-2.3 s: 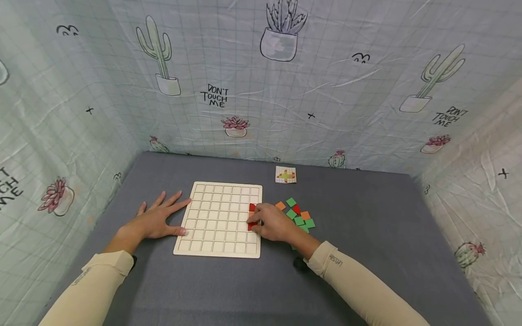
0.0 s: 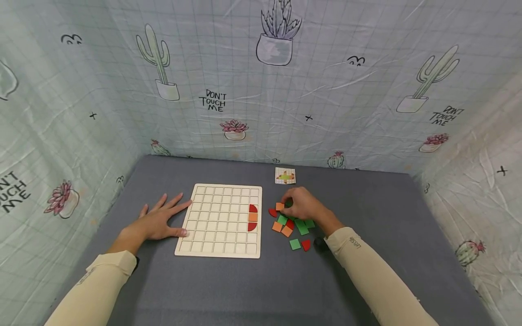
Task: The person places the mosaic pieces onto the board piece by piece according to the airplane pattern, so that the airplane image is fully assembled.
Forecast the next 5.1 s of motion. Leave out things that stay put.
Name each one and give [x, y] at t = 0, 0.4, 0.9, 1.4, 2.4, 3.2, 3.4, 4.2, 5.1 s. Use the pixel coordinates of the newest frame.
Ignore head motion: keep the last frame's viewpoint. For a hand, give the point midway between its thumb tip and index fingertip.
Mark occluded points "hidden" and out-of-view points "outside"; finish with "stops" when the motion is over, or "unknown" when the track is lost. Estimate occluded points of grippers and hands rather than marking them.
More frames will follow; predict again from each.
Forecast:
orange square mosaic tile: [280, 206] [274, 209] [268, 210] [261, 212] [252, 214] [246, 216] stops
right hand: [279, 209] [273, 211] [267, 214] [261, 215] [250, 218] [244, 220] [243, 219] stops

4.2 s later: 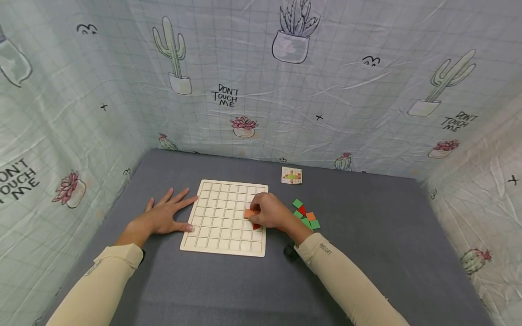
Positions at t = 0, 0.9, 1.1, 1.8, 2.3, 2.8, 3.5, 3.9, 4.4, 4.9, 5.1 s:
right hand: [248, 217] [247, 216] [247, 216] [253, 211] [287, 208] [310, 211] [310, 217] [311, 220] [310, 219] [305, 218] [302, 219]

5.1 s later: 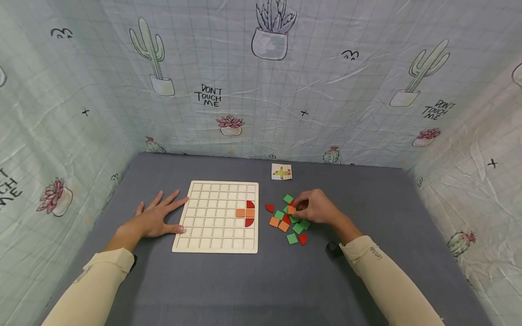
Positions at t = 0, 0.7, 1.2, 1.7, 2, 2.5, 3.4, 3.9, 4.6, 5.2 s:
orange square mosaic tile: [291, 209] [279, 212] [269, 214] [259, 218] [254, 220] [248, 221] [240, 222] stops
right hand: [291, 214] [279, 215] [269, 218] [259, 222] [254, 222] [247, 224] [239, 223] [239, 223] [238, 223] [248, 211]

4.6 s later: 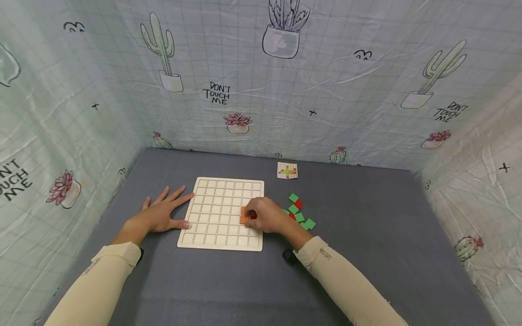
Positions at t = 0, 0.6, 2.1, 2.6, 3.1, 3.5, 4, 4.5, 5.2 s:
green square mosaic tile: [294, 209] [294, 209] [294, 209] [294, 209] [294, 209] [294, 209] [293, 210] [289, 206] [272, 208]
right hand: [243, 222] [253, 210] [300, 205] [299, 207] [297, 207] [292, 211] [292, 212] [288, 209] [272, 211]

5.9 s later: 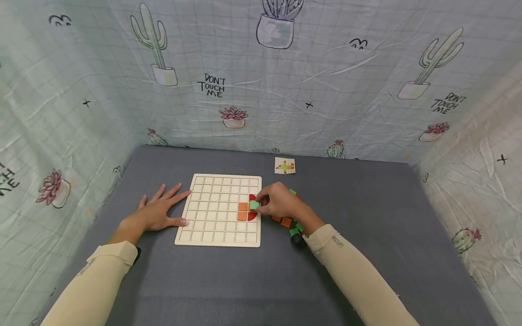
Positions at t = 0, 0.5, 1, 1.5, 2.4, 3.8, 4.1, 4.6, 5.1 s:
green square mosaic tile: [254, 205] [247, 205] [242, 204] [240, 202] [234, 205] stops
right hand: [254, 208] [247, 208] [241, 207] [239, 205] [234, 207] [249, 191] [272, 186] [290, 192] [288, 194]

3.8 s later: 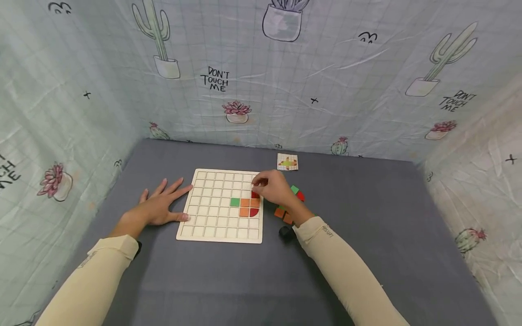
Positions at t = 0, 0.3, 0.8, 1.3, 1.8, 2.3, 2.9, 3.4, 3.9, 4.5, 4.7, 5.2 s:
green square mosaic tile: [294, 189] [294, 189] [293, 189] [292, 189] [287, 189] [276, 193] [265, 198] [257, 202] [249, 206] [241, 208] [239, 208] [237, 210]
right hand: [252, 187] [275, 183] [292, 189] [291, 192] [286, 193] [275, 196] [262, 203] [255, 207] [246, 210] [239, 212] [237, 212] [235, 213]

